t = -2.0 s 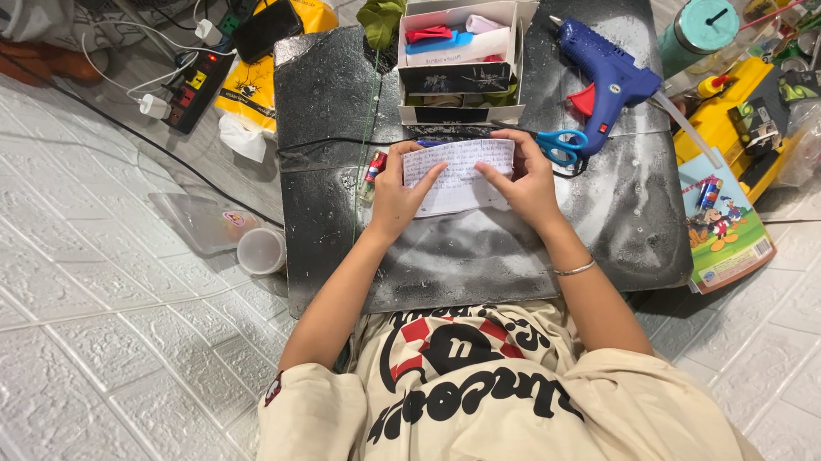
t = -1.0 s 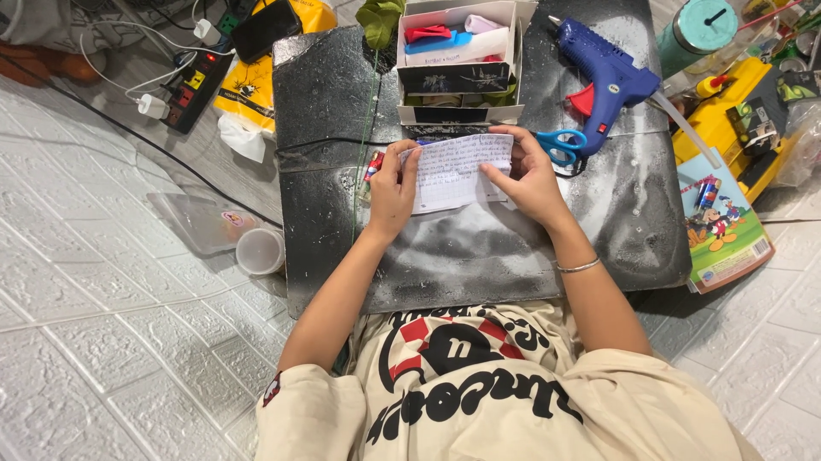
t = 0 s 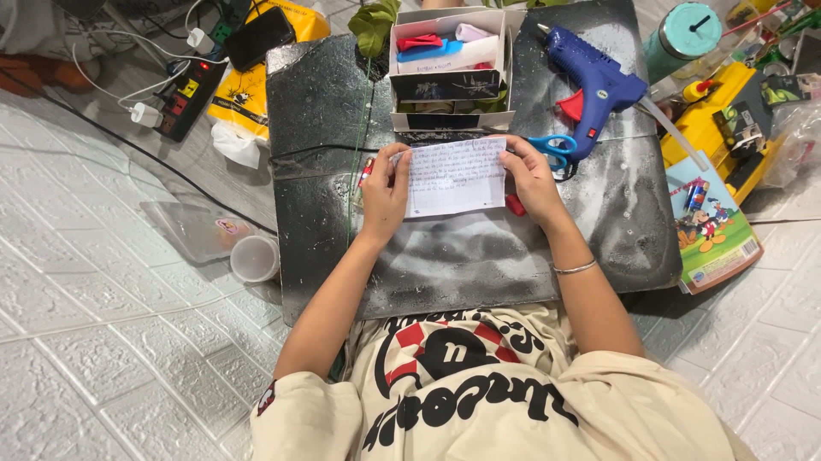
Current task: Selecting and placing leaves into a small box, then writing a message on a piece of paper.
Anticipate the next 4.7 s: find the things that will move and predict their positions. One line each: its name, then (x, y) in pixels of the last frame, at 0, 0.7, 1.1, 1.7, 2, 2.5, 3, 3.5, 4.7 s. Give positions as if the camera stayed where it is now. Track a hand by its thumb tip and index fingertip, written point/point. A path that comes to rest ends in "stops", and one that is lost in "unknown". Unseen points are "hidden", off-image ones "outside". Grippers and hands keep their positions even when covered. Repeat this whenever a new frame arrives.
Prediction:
left hand: (408, 155)/(411, 151) (401, 156)/(412, 155) (411, 159)/(415, 153) (437, 177)/(422, 158) (436, 178)/(422, 160) (438, 180)/(422, 164) (383, 167)/(428, 165) (391, 160)/(430, 154) (390, 153)/(420, 152)
right hand: (504, 153)/(490, 136) (473, 177)/(481, 142) (473, 172)/(482, 141) (477, 173)/(479, 148) (477, 178)/(478, 153) (472, 177)/(477, 151) (465, 181)/(469, 154) (465, 177)/(467, 151) (517, 140)/(488, 143)

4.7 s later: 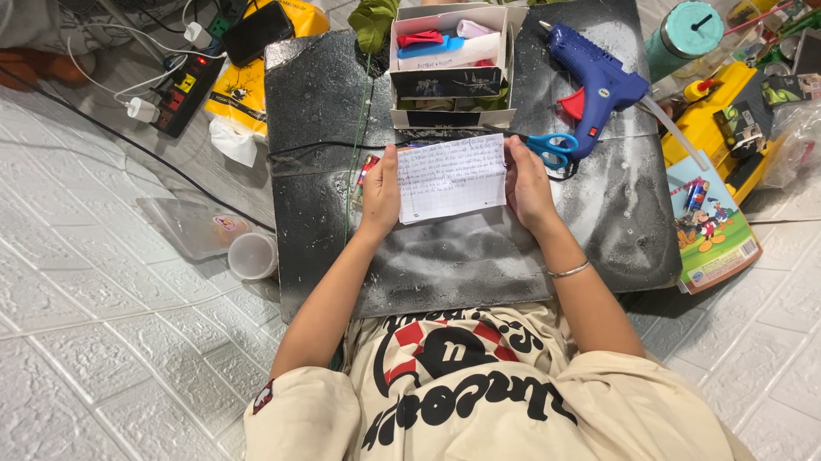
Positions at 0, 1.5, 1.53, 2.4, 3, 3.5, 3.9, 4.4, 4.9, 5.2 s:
left hand: (389, 151)/(419, 150) (378, 152)/(421, 155) (379, 152)/(421, 154) (410, 158)/(424, 175) (437, 179)/(427, 158) (437, 178)/(427, 158) (429, 182)/(428, 159) (424, 174)/(428, 154) (421, 174)/(432, 160) (421, 175)/(428, 155)
right hand: (517, 137)/(488, 140) (468, 177)/(476, 145) (468, 176)/(476, 145) (468, 177)/(477, 145) (468, 178)/(477, 146) (466, 181)/(475, 150) (471, 175)/(478, 149) (482, 169)/(484, 145) (489, 168)/(485, 151) (489, 167)/(486, 148)

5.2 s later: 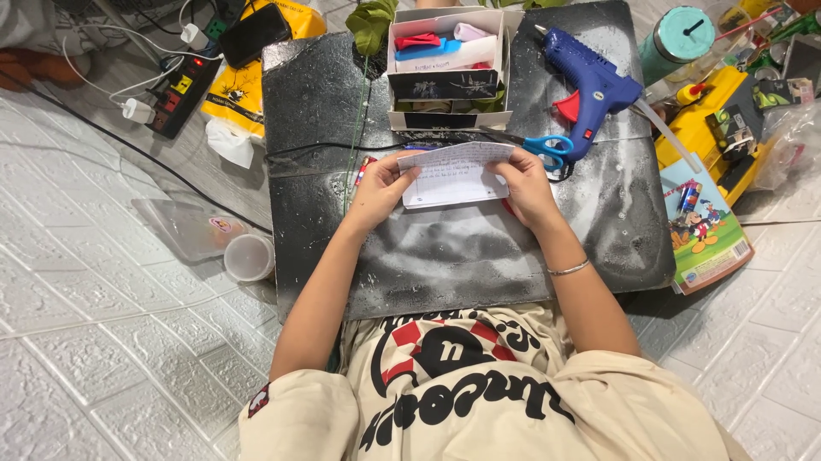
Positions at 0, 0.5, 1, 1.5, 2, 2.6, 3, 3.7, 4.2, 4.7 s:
handwritten paper note: (454, 175) (455, 174) (451, 191) (463, 241) (451, 204) stops
blue ballpoint pen: (423, 147) (427, 147) (431, 147) (434, 146) (468, 137) (500, 171) (487, 177) (486, 179) (508, 171) (493, 183)
left hand: (420, 175)/(426, 156) (418, 171)/(419, 151) (429, 183)/(433, 155) (460, 216)/(458, 199) (461, 210)/(450, 165) (462, 216)/(458, 162) stops
right hand: (487, 168)/(484, 149) (493, 169)/(489, 143) (492, 181)/(481, 163) (449, 155)/(451, 141) (476, 142)/(495, 137) (459, 171)/(475, 182) (454, 172)/(477, 190) (457, 176)/(475, 192) (473, 158)/(481, 172) (456, 181)/(470, 180)

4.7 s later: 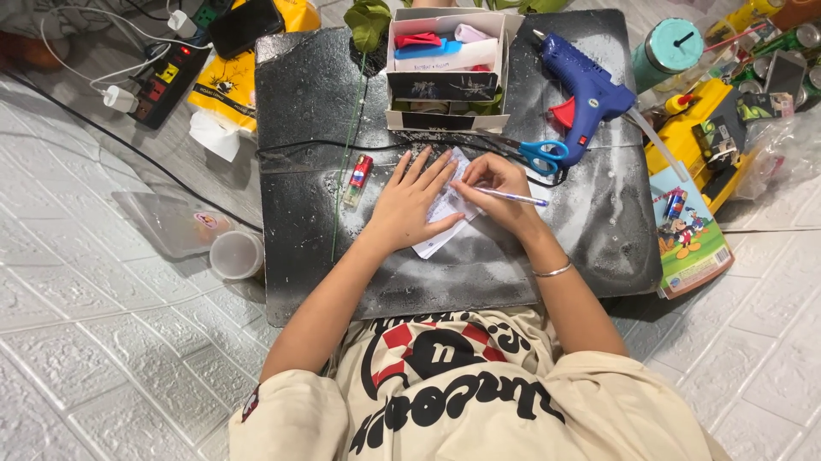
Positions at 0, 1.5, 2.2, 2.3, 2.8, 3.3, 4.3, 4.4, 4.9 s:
blue ballpoint pen: (502, 193) (506, 188) (507, 189) (507, 189) (507, 189) (508, 187) (530, 193) (520, 182) (514, 181)
left hand: (463, 218)/(456, 162) (463, 213)/(463, 168) (464, 212)/(464, 169) (464, 213)/(464, 170) (463, 213)/(465, 168) (463, 213)/(466, 174) stops
right hand: (454, 186)/(469, 186) (463, 178)/(478, 192) (466, 177)/(481, 193) (464, 178)/(480, 192) (468, 176)/(482, 192) (467, 176)/(481, 192) (490, 159)/(499, 184) (475, 169)/(488, 189) (470, 172)/(486, 188)

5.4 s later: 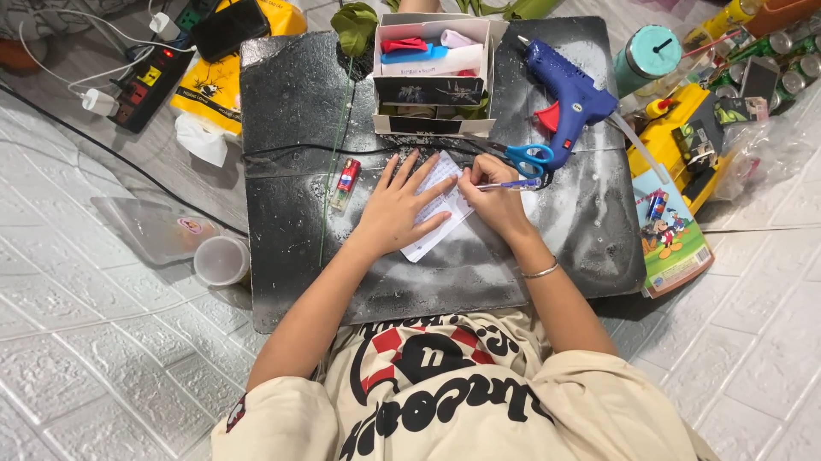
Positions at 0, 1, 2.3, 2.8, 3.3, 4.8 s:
right hand: (465, 172)/(476, 188) (469, 171)/(478, 188) (471, 168)/(478, 185) (471, 167)/(481, 184) (474, 168)/(482, 185) (481, 165)/(485, 183)

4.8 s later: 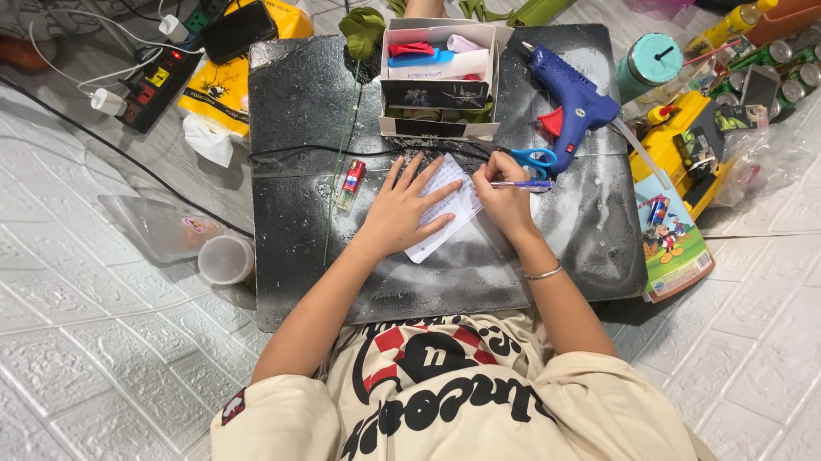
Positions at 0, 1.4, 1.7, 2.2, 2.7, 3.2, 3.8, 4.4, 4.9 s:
blue ballpoint pen: (512, 184) (456, 233) (451, 229) (448, 231) (450, 232) (453, 228) (454, 231) (453, 229) (463, 217)
right hand: (483, 168)/(487, 185) (408, 223)/(427, 237) (405, 222)/(423, 234) (407, 220)/(422, 234) (412, 218)/(427, 234) (414, 216)/(430, 232) (417, 214)/(430, 231) (415, 214)/(431, 230) (423, 207)/(438, 224)

